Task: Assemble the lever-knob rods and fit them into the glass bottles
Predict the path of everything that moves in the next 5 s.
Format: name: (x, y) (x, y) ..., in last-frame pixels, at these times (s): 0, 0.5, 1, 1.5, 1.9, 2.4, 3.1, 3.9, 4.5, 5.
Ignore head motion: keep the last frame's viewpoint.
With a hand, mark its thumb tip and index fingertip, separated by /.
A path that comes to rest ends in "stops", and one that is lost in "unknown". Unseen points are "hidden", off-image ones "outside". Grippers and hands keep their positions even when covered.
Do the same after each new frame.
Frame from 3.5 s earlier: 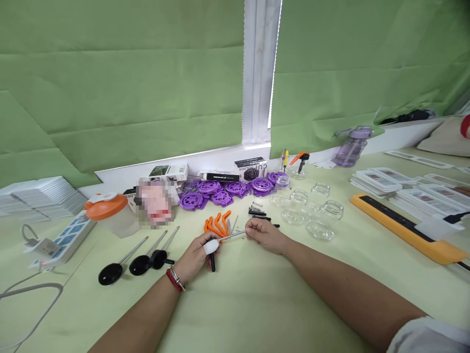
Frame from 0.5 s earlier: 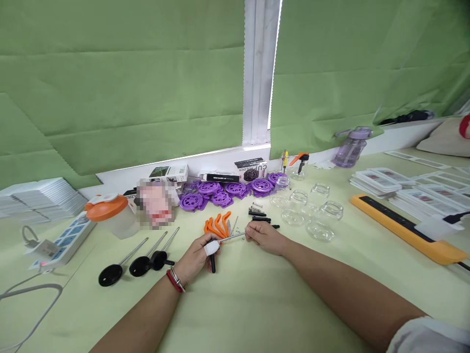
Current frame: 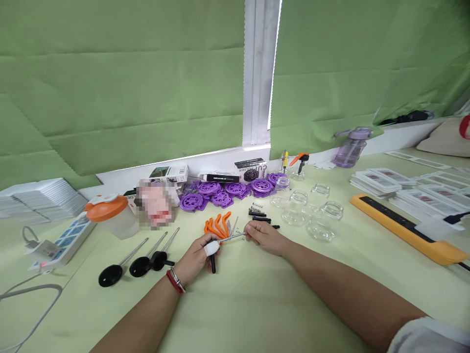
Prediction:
black spout knob with metal rod: (217, 243) (216, 244) (216, 244) (216, 243) (217, 250) (179, 240) (179, 241) (172, 250) stops
small black plastic nozzle: hidden hidden hidden hidden hidden hidden (272, 227) (267, 228) (248, 250) (229, 258)
left hand: (220, 243)/(223, 245) (220, 243)/(223, 245) (220, 243)/(222, 246) (220, 242)/(222, 246) (224, 258)/(225, 246) (181, 234)/(176, 234) (179, 242)/(175, 243) (240, 280)/(237, 279) (238, 268)/(239, 245) (234, 261)/(230, 259)
right hand: (246, 227)/(246, 237) (245, 236)/(246, 235) (246, 237)/(247, 237) (246, 238)/(247, 238) (246, 237)/(247, 237) (246, 229)/(246, 231) (246, 232)/(245, 234) (273, 225)/(271, 226) (255, 259)/(253, 254) (244, 239)/(238, 237)

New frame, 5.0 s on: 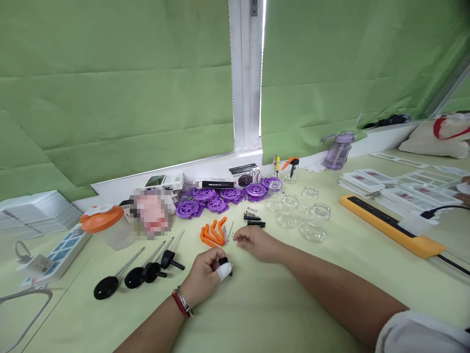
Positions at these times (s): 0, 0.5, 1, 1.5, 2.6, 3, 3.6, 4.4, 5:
small metal spring: hidden hidden (250, 207) (244, 217) (239, 240) (242, 242) (250, 235) (237, 242) (225, 250)
right hand: (239, 243)/(234, 242) (258, 211)/(249, 208) (253, 212)/(247, 207) (246, 220)/(242, 215) (246, 247)/(238, 242) (248, 247)/(243, 243) (255, 242)/(247, 235) (247, 247)/(247, 255) (231, 252)/(225, 254)

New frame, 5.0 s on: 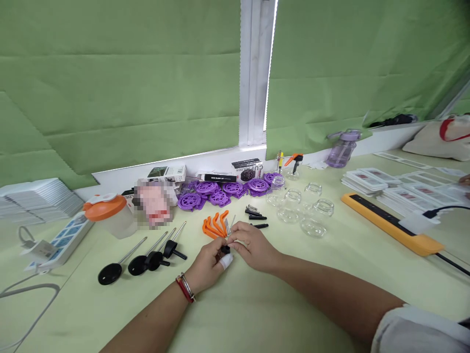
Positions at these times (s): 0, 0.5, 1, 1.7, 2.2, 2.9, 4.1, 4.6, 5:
small metal spring: (228, 241) (229, 241) (241, 245) (229, 241) hidden hidden hidden hidden hidden
left hand: (231, 256)/(231, 252) (232, 255)/(232, 251) (232, 255)/(229, 253) (233, 255)/(233, 252) (231, 254)/(232, 253) (231, 256)/(232, 246) (196, 248)/(203, 248) (195, 252)/(203, 251) (198, 247)/(204, 245)
right hand: (234, 243)/(228, 245) (235, 242)/(229, 246) (245, 250)/(244, 249) (234, 244)/(229, 240) (233, 256)/(228, 255) (235, 254)/(227, 252) (235, 268)/(226, 268) (263, 226)/(258, 224) (262, 227)/(258, 228)

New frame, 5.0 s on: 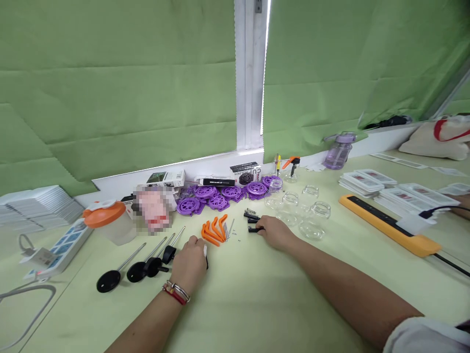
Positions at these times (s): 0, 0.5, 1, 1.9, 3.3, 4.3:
small black plastic nozzle: (256, 229) (227, 256) (221, 261) (221, 261) (222, 261) (222, 257)
left hand: (197, 252)/(203, 250) (229, 260)/(236, 257) (230, 265)/(228, 267) (229, 265)/(228, 269) (229, 265)/(228, 268) (228, 262)/(228, 262)
right hand: (261, 231)/(257, 232) (233, 262)/(230, 261) (256, 210)/(250, 208) (253, 211)/(250, 209) (242, 248)/(237, 242) (247, 249)/(245, 246)

